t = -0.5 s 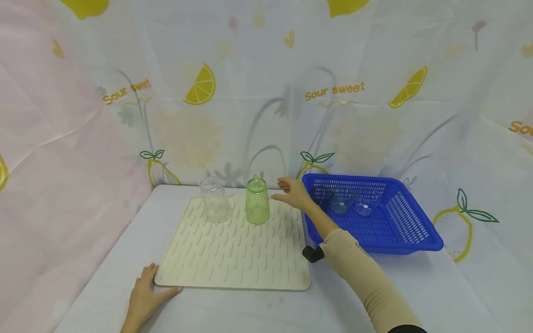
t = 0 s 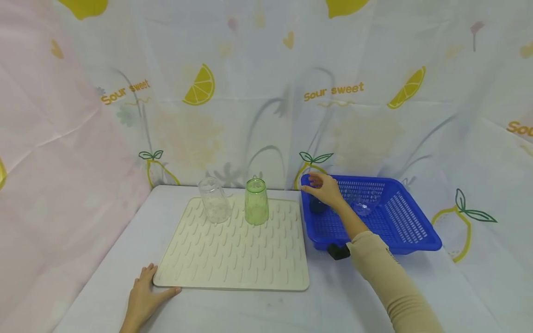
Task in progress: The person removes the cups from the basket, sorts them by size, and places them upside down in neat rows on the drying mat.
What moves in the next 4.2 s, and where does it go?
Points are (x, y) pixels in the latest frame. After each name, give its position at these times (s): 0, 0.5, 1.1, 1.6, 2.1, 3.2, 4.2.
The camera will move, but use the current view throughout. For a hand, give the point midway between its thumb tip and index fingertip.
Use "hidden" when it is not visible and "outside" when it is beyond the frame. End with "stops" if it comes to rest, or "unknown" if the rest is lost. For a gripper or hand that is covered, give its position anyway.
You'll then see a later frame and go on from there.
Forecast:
right hand: (302, 181) (318, 187) (313, 193) (314, 193) (315, 198) (317, 194) (323, 200)

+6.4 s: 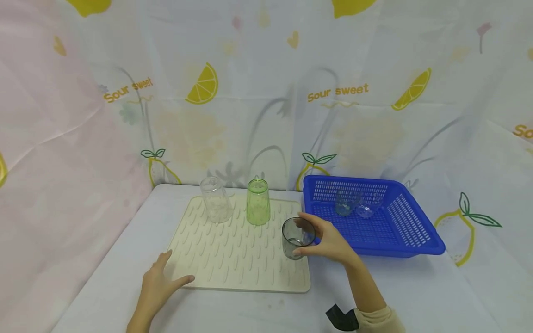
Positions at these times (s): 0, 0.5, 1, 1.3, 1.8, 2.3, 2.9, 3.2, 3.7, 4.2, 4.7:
short smoky gray glass: (297, 238) (295, 237) (289, 237) (285, 238) (280, 240) (279, 242) (278, 240) (278, 237) (279, 236) (278, 236) (283, 235)
left hand: (177, 267) (224, 245) (257, 239) (266, 239) (269, 237) (272, 237) (273, 236) (271, 233) (271, 231) (266, 230) (266, 233)
right hand: (292, 233) (289, 232) (284, 233) (280, 233) (275, 236) (275, 236) (276, 238) (272, 251) (271, 251) (281, 246) (289, 237)

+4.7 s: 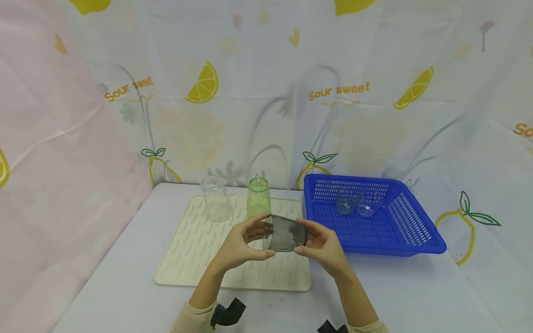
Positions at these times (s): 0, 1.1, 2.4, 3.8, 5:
short smoky gray glass: (284, 234) (285, 240) (283, 238) (273, 236) (223, 240)
left hand: (267, 232) (269, 244) (193, 261) (164, 278) (163, 279)
right hand: (291, 236) (289, 233) (286, 231) (274, 228) (221, 232)

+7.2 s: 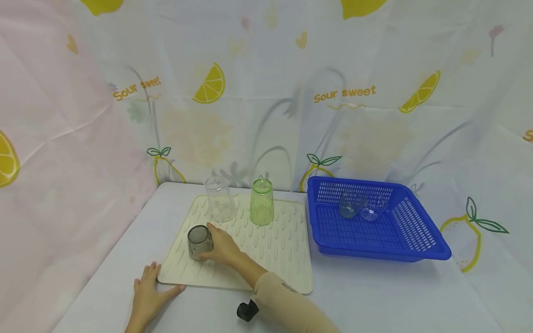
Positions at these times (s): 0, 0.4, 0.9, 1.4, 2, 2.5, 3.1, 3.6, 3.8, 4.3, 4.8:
right hand: (196, 241) (207, 248) (232, 242) (262, 239) (298, 232) (321, 225) (343, 215) (351, 202) (352, 199) (355, 198) (351, 203)

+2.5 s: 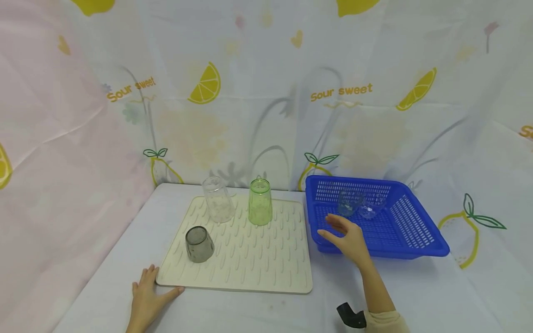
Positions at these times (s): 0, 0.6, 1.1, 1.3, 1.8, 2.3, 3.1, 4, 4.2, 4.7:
short pale green-tinted glass: (348, 203) (348, 203) (348, 203) (348, 203) (348, 203) (348, 203) (347, 205) (342, 210) stops
right hand: (319, 224) (342, 213) (349, 200) (350, 197) (354, 197) (349, 201) (344, 208) (336, 205) stops

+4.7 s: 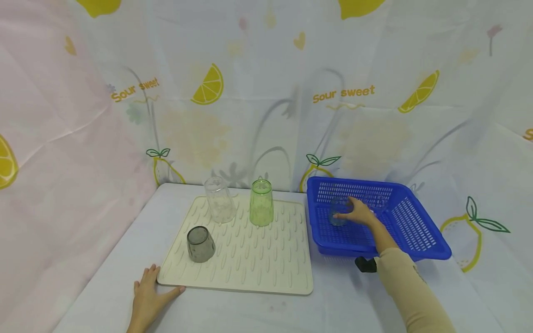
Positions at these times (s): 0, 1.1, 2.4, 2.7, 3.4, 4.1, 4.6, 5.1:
short pale green-tinted glass: (340, 211) (344, 206) (335, 218) (329, 222) (305, 234) (296, 239) stops
right hand: (338, 207) (341, 201) (331, 212) (325, 216) (301, 230) (294, 233) (297, 231) (286, 250)

